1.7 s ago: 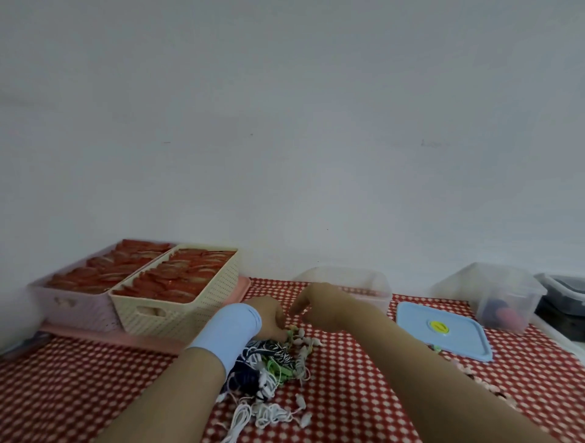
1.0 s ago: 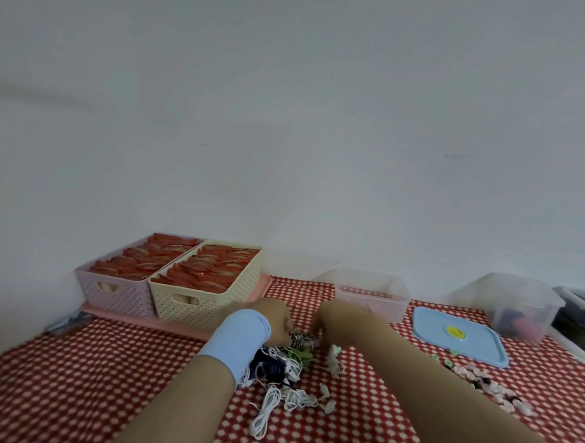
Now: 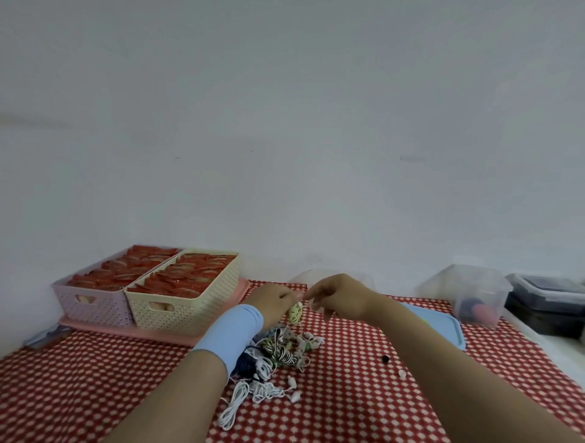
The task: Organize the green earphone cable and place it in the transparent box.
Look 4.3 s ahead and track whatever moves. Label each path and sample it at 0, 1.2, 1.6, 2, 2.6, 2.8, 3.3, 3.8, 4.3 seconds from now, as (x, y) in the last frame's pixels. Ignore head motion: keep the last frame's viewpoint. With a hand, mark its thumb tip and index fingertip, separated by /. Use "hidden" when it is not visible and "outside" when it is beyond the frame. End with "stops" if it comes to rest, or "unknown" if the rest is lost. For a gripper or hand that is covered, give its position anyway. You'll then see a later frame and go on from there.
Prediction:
yellow-green coiled earphones: (294, 313) (356, 389) (349, 388) (350, 393) (352, 387) stops
left hand: (301, 291)/(287, 313) (366, 374)/(366, 373) (377, 359)/(387, 363) (388, 388)/(388, 387) (378, 347)/(381, 342) (377, 347)/(382, 345) (379, 353)/(385, 354) (379, 352)/(380, 348) (380, 359)/(378, 352)
right hand: (324, 303)/(306, 303) (396, 354)/(385, 344) (397, 334)/(388, 336) (405, 342)/(393, 336) (392, 341)/(383, 338) (387, 345)/(375, 342) (385, 351)/(374, 346) (384, 347)/(379, 344) (382, 355)/(380, 348)

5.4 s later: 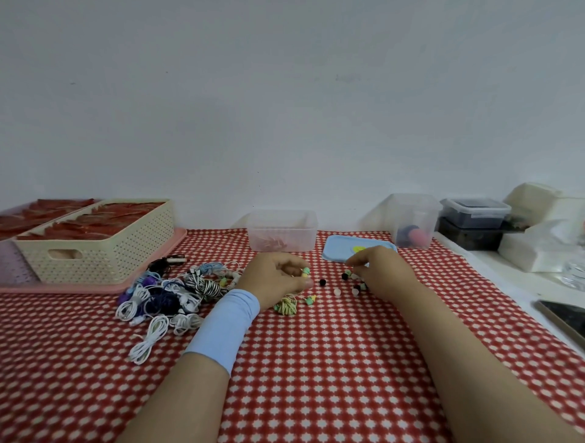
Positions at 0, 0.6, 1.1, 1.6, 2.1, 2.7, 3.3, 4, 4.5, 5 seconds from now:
yellow-green coiled earphones: (286, 305) (284, 305) (291, 308) (299, 301) (301, 302) (302, 304) (300, 303) stops
left hand: (312, 283)/(311, 266) (299, 270)/(291, 257) (308, 294)/(309, 289) (311, 261)/(314, 259) (309, 259)/(316, 262) (311, 263)/(319, 269) (312, 268)/(316, 266) (309, 270)/(311, 266) (310, 271)/(311, 265) (309, 267)/(313, 261)
right hand: (356, 266)/(345, 264) (339, 258)/(332, 257) (319, 265)/(315, 262) (321, 261)/(312, 261) (322, 264)/(311, 263) (319, 267)/(308, 267) (319, 269)/(314, 266) (315, 270)/(312, 267) (314, 269)/(313, 265) (320, 260)/(310, 266)

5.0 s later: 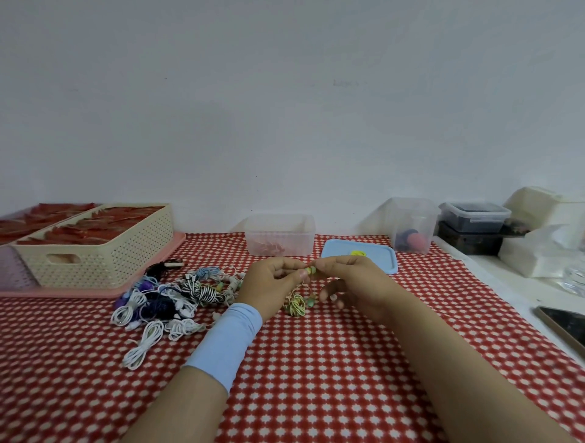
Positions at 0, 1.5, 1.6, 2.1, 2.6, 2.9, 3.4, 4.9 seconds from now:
yellow-green coiled earphones: (295, 304) (300, 296) (301, 296) (295, 293) (302, 208) hidden hidden hidden
left hand: (305, 272)/(309, 267) (301, 277)/(298, 264) (299, 274)/(297, 255) (291, 277)/(292, 264) (283, 211)/(285, 204) (280, 222)/(284, 218) (237, 224)/(244, 221) (218, 256)/(213, 234)
right hand: (315, 266)/(306, 271) (307, 279)/(303, 274) (304, 281)/(301, 278) (288, 295)/(294, 289) (305, 210)/(305, 209) (298, 222)/(298, 220) (253, 226)/(246, 229) (216, 188)/(214, 196)

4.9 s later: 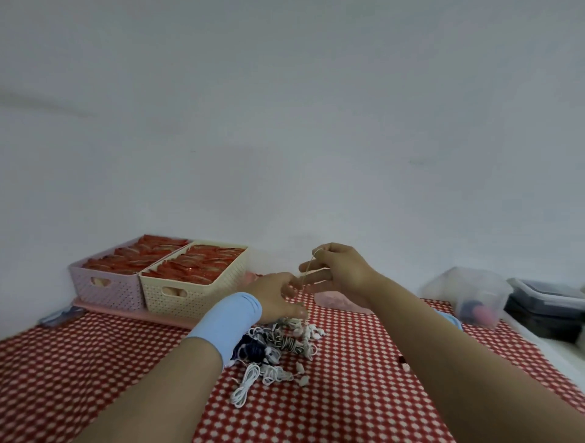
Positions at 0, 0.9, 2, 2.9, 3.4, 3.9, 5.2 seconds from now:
bright green coiled earphones: hidden hidden (378, 357) (394, 333) (368, 358) (369, 362) (400, 339)
left hand: (312, 313)/(302, 289) (416, 339)/(415, 314) (387, 329)/(399, 334) (405, 342)/(396, 331) (388, 316)/(391, 310) (392, 317)/(400, 313) (399, 331)/(409, 336)
right hand: (315, 254)/(310, 259) (404, 320)/(413, 336) (418, 338)/(408, 336) (403, 331)/(395, 335) (405, 322)/(398, 319) (407, 319)/(400, 315) (408, 333)/(396, 330)

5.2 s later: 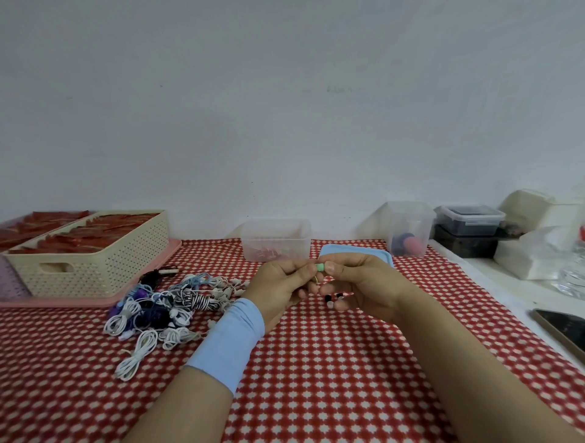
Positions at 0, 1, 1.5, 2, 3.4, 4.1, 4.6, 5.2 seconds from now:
bright green coiled earphones: (316, 276) (283, 310) (288, 304) (276, 318) (278, 301) stops
left hand: (314, 267)/(324, 271) (315, 279)/(321, 274) (311, 270)/(315, 266) (314, 270)/(316, 269) (276, 276)/(270, 259) (283, 263)/(284, 258) (287, 246)/(292, 252) (291, 255)/(298, 246)
right hand: (322, 267)/(310, 267) (323, 277)/(316, 277) (323, 269)/(318, 262) (321, 273)/(316, 259) (292, 273)/(288, 272) (296, 267)/(293, 265) (296, 259)/(288, 258) (302, 251)/(294, 252)

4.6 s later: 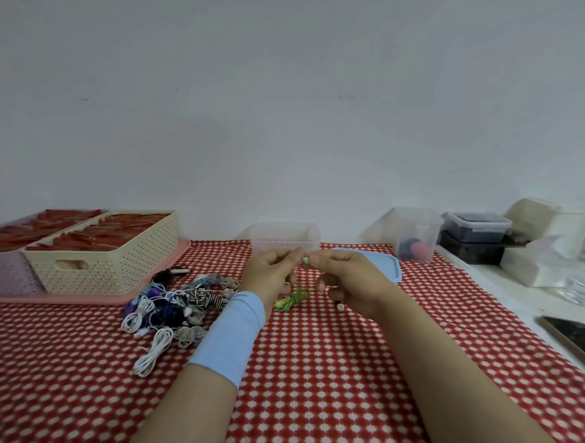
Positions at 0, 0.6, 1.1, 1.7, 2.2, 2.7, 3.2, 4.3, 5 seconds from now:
bright green coiled earphones: (291, 301) (292, 300) (295, 305) (298, 313) (299, 312) (300, 314) (299, 313) (296, 310) (293, 301)
left hand: (301, 249)/(304, 255) (304, 257)/(311, 249) (306, 265)/(314, 258) (305, 275)/(312, 269) (302, 276)/(306, 268) (305, 277)/(309, 272) (304, 276)/(306, 272) (305, 273)/(311, 266) (272, 275)/(274, 261)
right hand: (309, 261)/(301, 260) (315, 254)/(307, 255) (317, 262)/(305, 262) (313, 271)/(305, 272) (314, 267)/(304, 269) (314, 272)/(305, 274) (311, 274)/(309, 267) (314, 265)/(303, 265) (293, 267)/(285, 267)

